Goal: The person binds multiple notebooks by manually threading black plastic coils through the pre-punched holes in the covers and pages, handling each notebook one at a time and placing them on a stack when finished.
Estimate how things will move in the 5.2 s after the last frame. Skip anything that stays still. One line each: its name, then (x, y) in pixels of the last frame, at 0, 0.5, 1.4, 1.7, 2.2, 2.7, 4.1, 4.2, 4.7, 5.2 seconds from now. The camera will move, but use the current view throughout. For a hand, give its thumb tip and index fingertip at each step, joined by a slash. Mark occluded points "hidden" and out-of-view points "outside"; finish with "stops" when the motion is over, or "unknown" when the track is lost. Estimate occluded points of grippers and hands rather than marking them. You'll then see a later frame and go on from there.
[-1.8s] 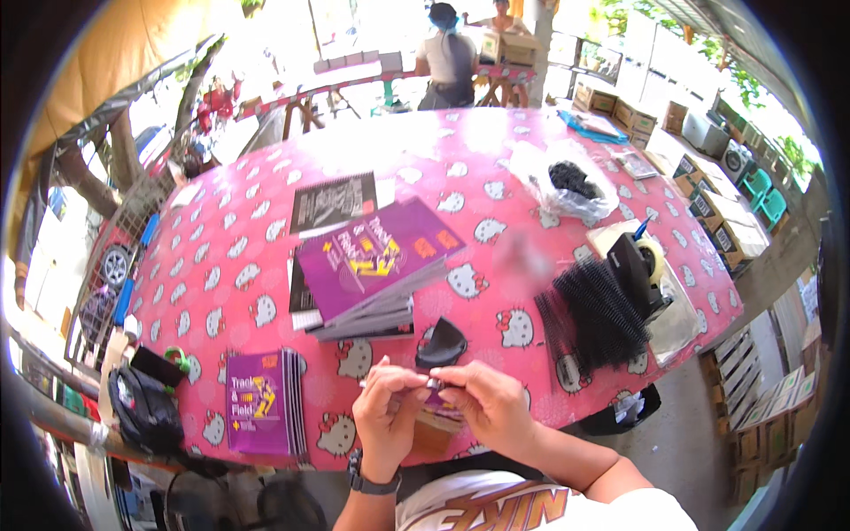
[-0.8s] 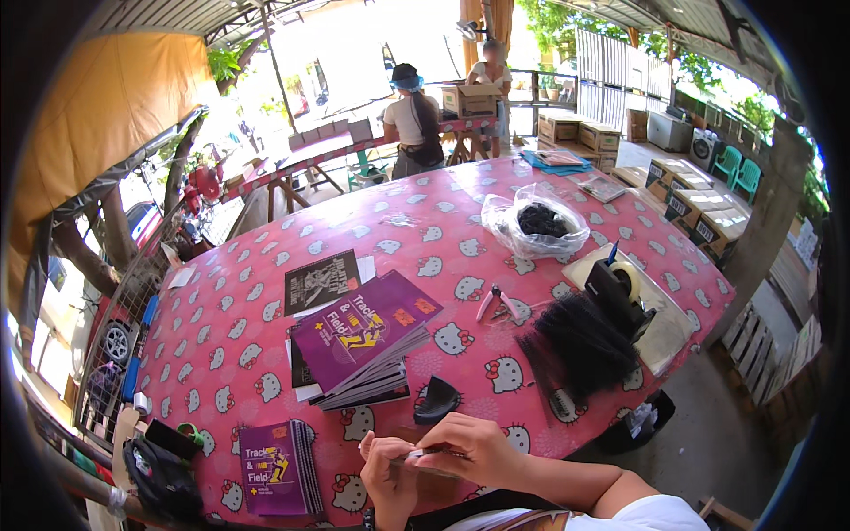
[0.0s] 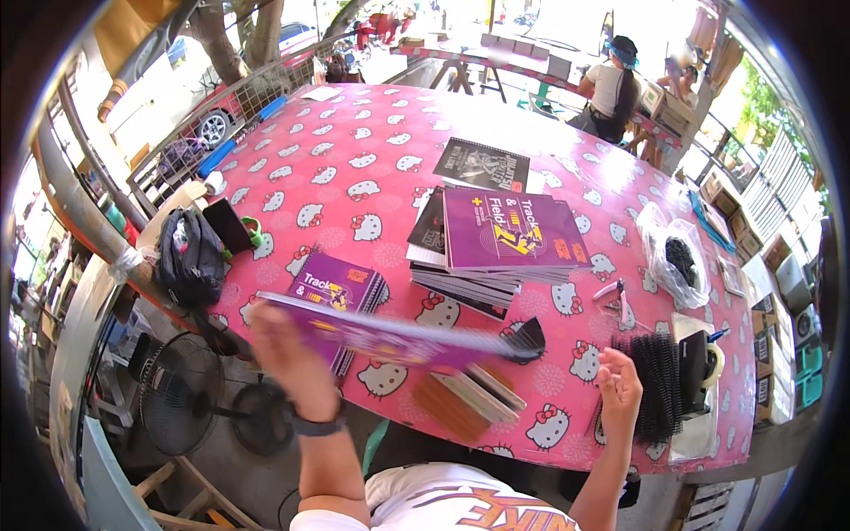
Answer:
purple Track & Field notebook: (385, 340) (314, 301) (323, 308) stops
purple Track & Field notebook: (511, 230) (511, 230) (519, 227) (529, 286) (497, 385) (478, 389) (487, 376) (485, 377) (487, 377) (480, 379)
left hand: (276, 314)/(284, 306) (369, 255)/(362, 259) (475, 271)/(463, 239) (462, 296)/(433, 253) (454, 356)/(457, 335) (438, 326)/(447, 314) (528, 427)/(549, 398) (525, 421)/(540, 405) (529, 432)/(540, 414) (530, 422)/(535, 412)
right hand: (607, 372)/(609, 352) (571, 376)/(571, 373) (569, 249)/(578, 251) (600, 336)/(604, 328) (520, 431)/(523, 419) (606, 363)/(616, 362) (546, 439)/(551, 418) (547, 436)/(551, 419) (544, 430)/(554, 396) (505, 358)/(523, 324)

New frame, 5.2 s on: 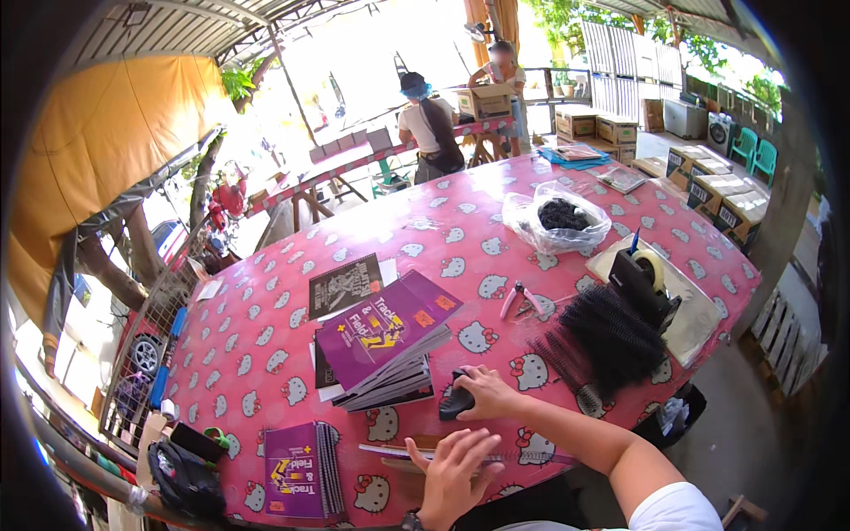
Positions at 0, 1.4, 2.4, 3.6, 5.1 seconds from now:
purple Track & Field notebook: (425, 457) (426, 455) (423, 459) (424, 456) (434, 474)
black curved rubber pad: (456, 397) (492, 434) (459, 439) (429, 421) (446, 412)
black plastic binding coil: (525, 459) (524, 461) (497, 462) (462, 450) (453, 448)
left hand: (497, 459)/(496, 449) (473, 468)/(457, 451) (446, 462)/(402, 426) (393, 444)/(368, 424) (463, 447)/(455, 444)
right hand: (461, 419)/(457, 383) (512, 448)/(490, 440) (470, 441)/(456, 428) (437, 427)/(431, 420) (458, 453)/(465, 439)

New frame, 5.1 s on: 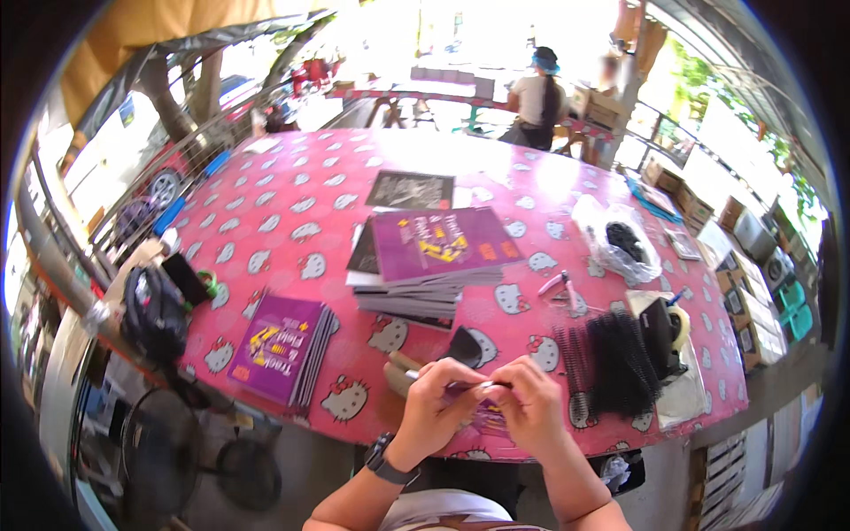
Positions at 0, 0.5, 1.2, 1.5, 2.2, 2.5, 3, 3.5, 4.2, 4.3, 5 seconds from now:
purple Track & Field notebook: (471, 398) (307, 317) (274, 338) (279, 343) (279, 336) (275, 337) stops
purple Track & Field notebook: (441, 242) (441, 242) (441, 242) (441, 242) (441, 242) (441, 242) (441, 242) (429, 245) (453, 356) (440, 383) (398, 384)
black plastic binding coil: (475, 385) (258, 275) (306, 344) stops
left hand: (482, 389)/(476, 382) (223, 339)/(228, 336) (317, 356)/(295, 327) (321, 349)/(300, 311) (327, 318)/(312, 300) (330, 338)/(313, 304) (326, 314)/(327, 296) (384, 253)/(360, 238) (374, 357)/(374, 328) (373, 368)/(374, 344) (353, 358)/(344, 327)
right hand: (481, 391)/(493, 380) (576, 359)/(575, 345) (539, 390)/(537, 384) (538, 389)/(536, 384) (539, 393)/(537, 388) (537, 393)/(536, 388) (536, 393)/(535, 388) (532, 393)/(532, 387) (497, 403)/(505, 382) (484, 421)/(488, 407) (557, 367)/(569, 356)

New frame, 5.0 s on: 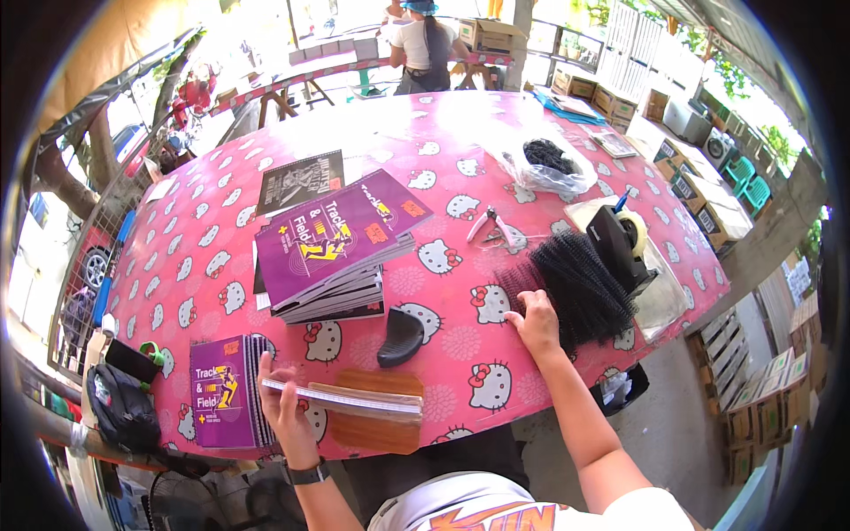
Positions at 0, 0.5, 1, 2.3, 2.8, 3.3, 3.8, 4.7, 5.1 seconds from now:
black curved rubber pad: (400, 337) (400, 337) (400, 337) (404, 344) (429, 362) (435, 373) (428, 407) (408, 386) (409, 391)
black plastic binding coil: hidden (522, 318) (465, 395) (464, 416) (464, 416) (464, 416) (441, 418) (446, 417) (434, 419)
left hand: (287, 387)/(270, 357) (404, 417)/(349, 373) (430, 406)/(419, 380) (424, 417)/(417, 403) (421, 410)/(417, 400) (417, 414)/(407, 402) (386, 412)/(372, 403) (384, 412)/(361, 378) (376, 410)/(361, 398)
right hand: (513, 312)/(522, 297) (524, 325)/(521, 287) (459, 404)/(445, 387) (410, 370)/(396, 330) (426, 386)/(426, 348) (459, 375)/(431, 362) (437, 409)/(419, 391) (411, 387)/(398, 374) (410, 417)/(388, 395)

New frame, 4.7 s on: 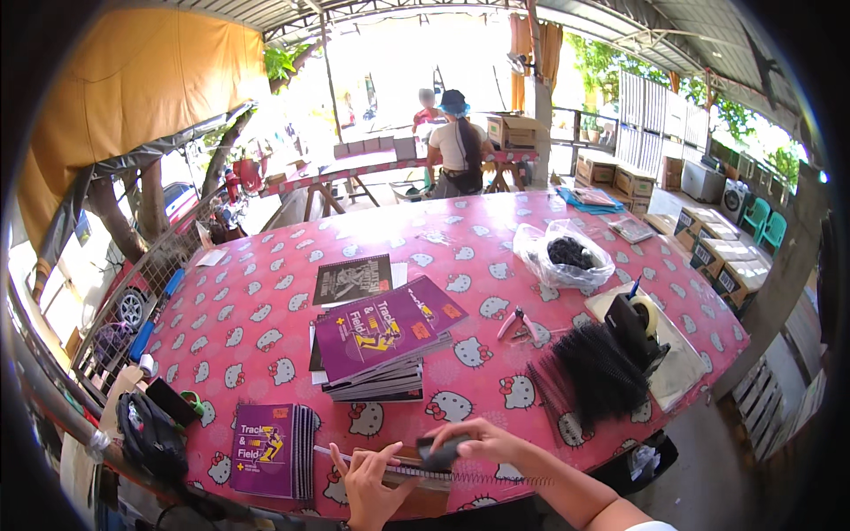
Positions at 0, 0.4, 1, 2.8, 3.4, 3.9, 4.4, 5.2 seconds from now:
purple Track & Field notebook: (382, 467) (382, 463) (377, 458) (417, 458) (422, 457) (414, 454) (417, 461) (435, 463)
black curved rubber pad: (440, 451) (440, 454) (451, 457) (441, 449) (430, 441) (420, 455) (412, 447) (418, 434)
black plastic binding coil: (471, 478) (460, 477) (456, 479) (452, 466) (440, 462) (456, 467) (446, 468) (441, 463)
left hand: (416, 474)/(399, 444) (409, 473)/(397, 461) (375, 463)/(333, 433) (400, 450)/(374, 422) (401, 447)/(381, 420) (389, 446)/(374, 424) (380, 445)/(372, 428) (382, 442)/(380, 426)
right hand: (442, 452)/(431, 443) (440, 475)/(422, 458) (462, 480)/(435, 447) (452, 454)/(437, 450) (451, 443)/(434, 442) (430, 468)/(411, 454) (431, 440)/(410, 439) (415, 440)/(408, 428)

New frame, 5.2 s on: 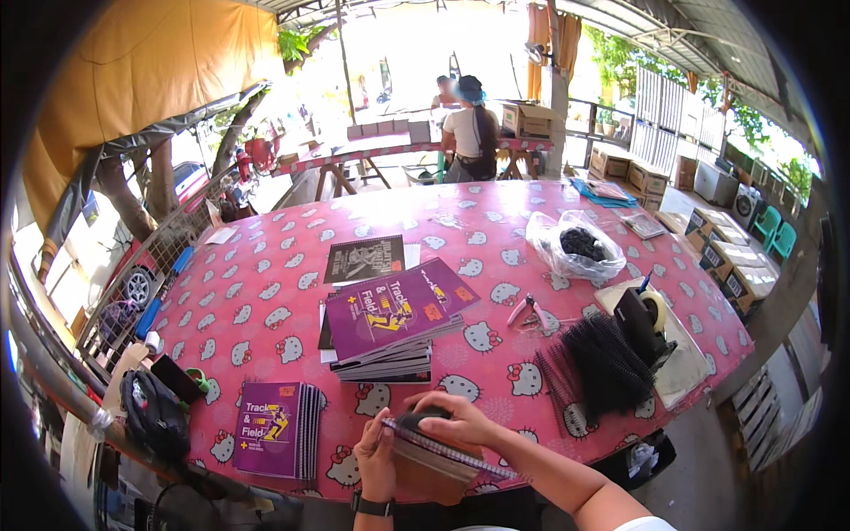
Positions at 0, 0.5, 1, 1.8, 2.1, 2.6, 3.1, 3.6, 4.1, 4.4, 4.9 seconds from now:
purple Track & Field notebook: (442, 451) (461, 445) (433, 451) (236, 433) (262, 424) stops
purple Track & Field notebook: (386, 312) (386, 312) (386, 312) (386, 312) (386, 312) (385, 310) (391, 354) (453, 439) (413, 451) (416, 447) (422, 442)
black curved rubber pad: (425, 421) (453, 397) stops
black plastic binding coil: (449, 451) (465, 427) (441, 442) (267, 428) (234, 417) (240, 424) stops
left hand: (388, 427)/(386, 410) (463, 431)/(460, 416) (456, 443)/(451, 434) (249, 359)/(258, 365) (300, 383)/(298, 375) (329, 337)/(323, 347) (340, 381)/(339, 366) (383, 448)/(376, 434) (364, 446)/(349, 409) (358, 422)/(363, 408) (485, 475)/(431, 419)
right hand: (422, 427)/(415, 414) (470, 435)/(477, 414) (455, 444)/(462, 429) (523, 405)/(521, 394) (513, 424)/(510, 413) (511, 422)/(509, 418) (496, 404)/(493, 388) (507, 465)/(508, 454) (468, 489)/(471, 437) (547, 393)/(558, 379) (551, 406)/(553, 395)

